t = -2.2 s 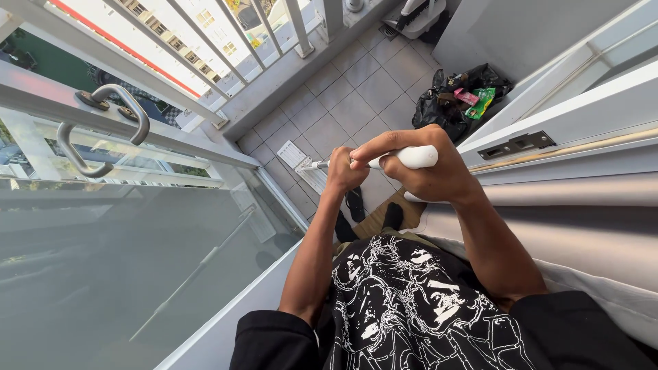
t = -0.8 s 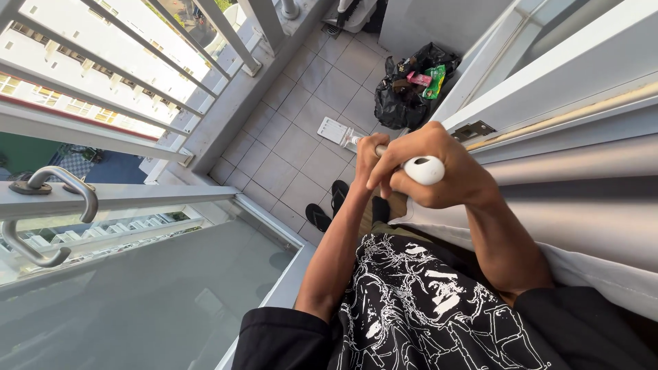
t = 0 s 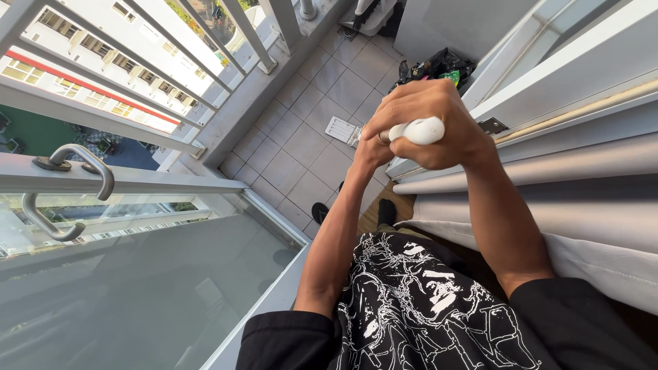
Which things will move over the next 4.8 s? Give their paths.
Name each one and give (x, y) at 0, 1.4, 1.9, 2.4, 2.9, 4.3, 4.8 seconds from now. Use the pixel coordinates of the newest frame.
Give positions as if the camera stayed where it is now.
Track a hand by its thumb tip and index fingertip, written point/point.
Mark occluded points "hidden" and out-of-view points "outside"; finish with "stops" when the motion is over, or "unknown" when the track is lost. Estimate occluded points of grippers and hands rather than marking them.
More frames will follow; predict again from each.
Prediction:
white flat mop: (368, 136) (331, 210) (314, 228) (289, 219) (293, 219) (293, 224) (286, 207)
left hand: (408, 137)/(404, 130) (369, 188)/(363, 197) (357, 200)/(352, 205) (317, 203)/(313, 214) (317, 191)/(315, 203) (322, 197)/(320, 208) (311, 187)/(307, 190)
right hand: (396, 141)/(369, 131) (370, 201)/(350, 196) (364, 222)/(341, 230) (325, 304)/(310, 316) (303, 283)/(295, 278) (307, 290)/(290, 298) (307, 259)/(294, 269)

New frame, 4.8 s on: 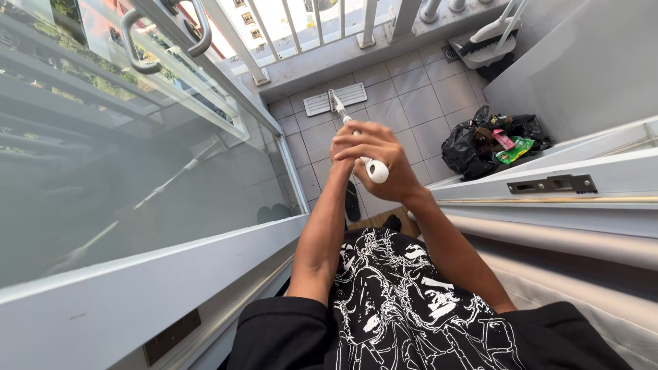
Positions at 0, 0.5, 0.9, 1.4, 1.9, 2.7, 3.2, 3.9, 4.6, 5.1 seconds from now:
white flat mop: (349, 121) (342, 138) (338, 139) (328, 133) (330, 146) (337, 133) (382, 137) (394, 165) (423, 206) (411, 141)
left hand: (369, 128)/(362, 131) (372, 139)/(367, 137) (371, 143)/(358, 134) (355, 144)/(347, 149) (358, 151)/(349, 156) (359, 151)/(350, 152) (394, 160)/(387, 160) (392, 194)/(392, 183) (416, 276)/(399, 217) (437, 219)/(449, 204)
right hand: (355, 159)/(341, 158) (359, 145)/(338, 141) (338, 170)/(323, 162) (329, 189)/(314, 180) (333, 192)/(315, 184) (344, 202)/(343, 204) (366, 204)/(368, 202) (356, 243)/(361, 236) (411, 260)/(408, 239) (399, 211)/(401, 182)

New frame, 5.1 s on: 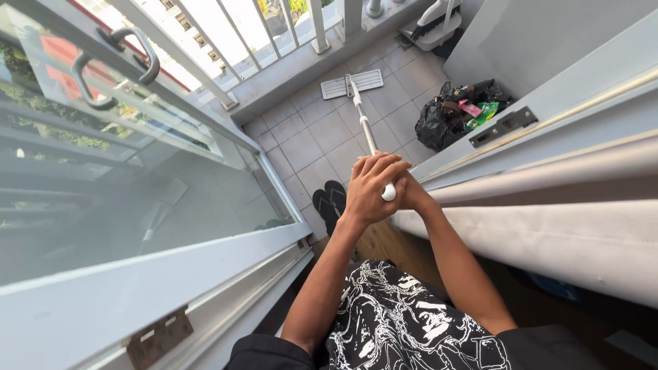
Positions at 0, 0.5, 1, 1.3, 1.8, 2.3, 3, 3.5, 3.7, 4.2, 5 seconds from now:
white flat mop: (364, 120) (361, 112) (369, 149) (365, 156) (349, 118) (349, 98) (357, 140) (356, 141) (356, 126) (358, 130) (367, 148)
left hand: (402, 183)/(409, 167) (397, 175)/(402, 160) (414, 217)/(412, 205) (418, 226)/(415, 208) (393, 173)/(392, 159) (387, 149)/(390, 135) (408, 196)/(411, 183) (399, 198)/(398, 183) (399, 171)/(388, 157) (394, 186)/(385, 175) (422, 192)/(415, 180)
right hand: (374, 190)/(369, 163) (375, 180)/(373, 161) (389, 222)/(390, 199) (392, 225)/(389, 206) (379, 185)/(376, 164) (371, 162)/(371, 145) (385, 184)/(377, 184) (367, 190)/(367, 179) (370, 168)/(365, 153) (375, 182)/(372, 177) (395, 187)/(397, 186)

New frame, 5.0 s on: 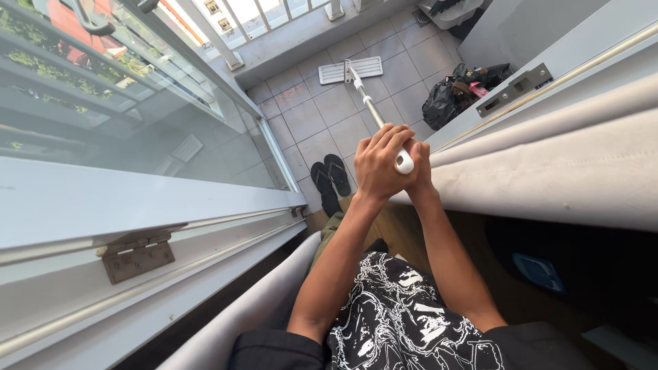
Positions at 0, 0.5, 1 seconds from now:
white flat mop: (367, 101) (366, 77) (366, 87)
left hand: (416, 148)/(411, 135) (412, 124)/(409, 115) (408, 137)/(404, 130)
right hand: (391, 147)/(393, 148) (387, 121)/(384, 118) (397, 133)/(390, 140)

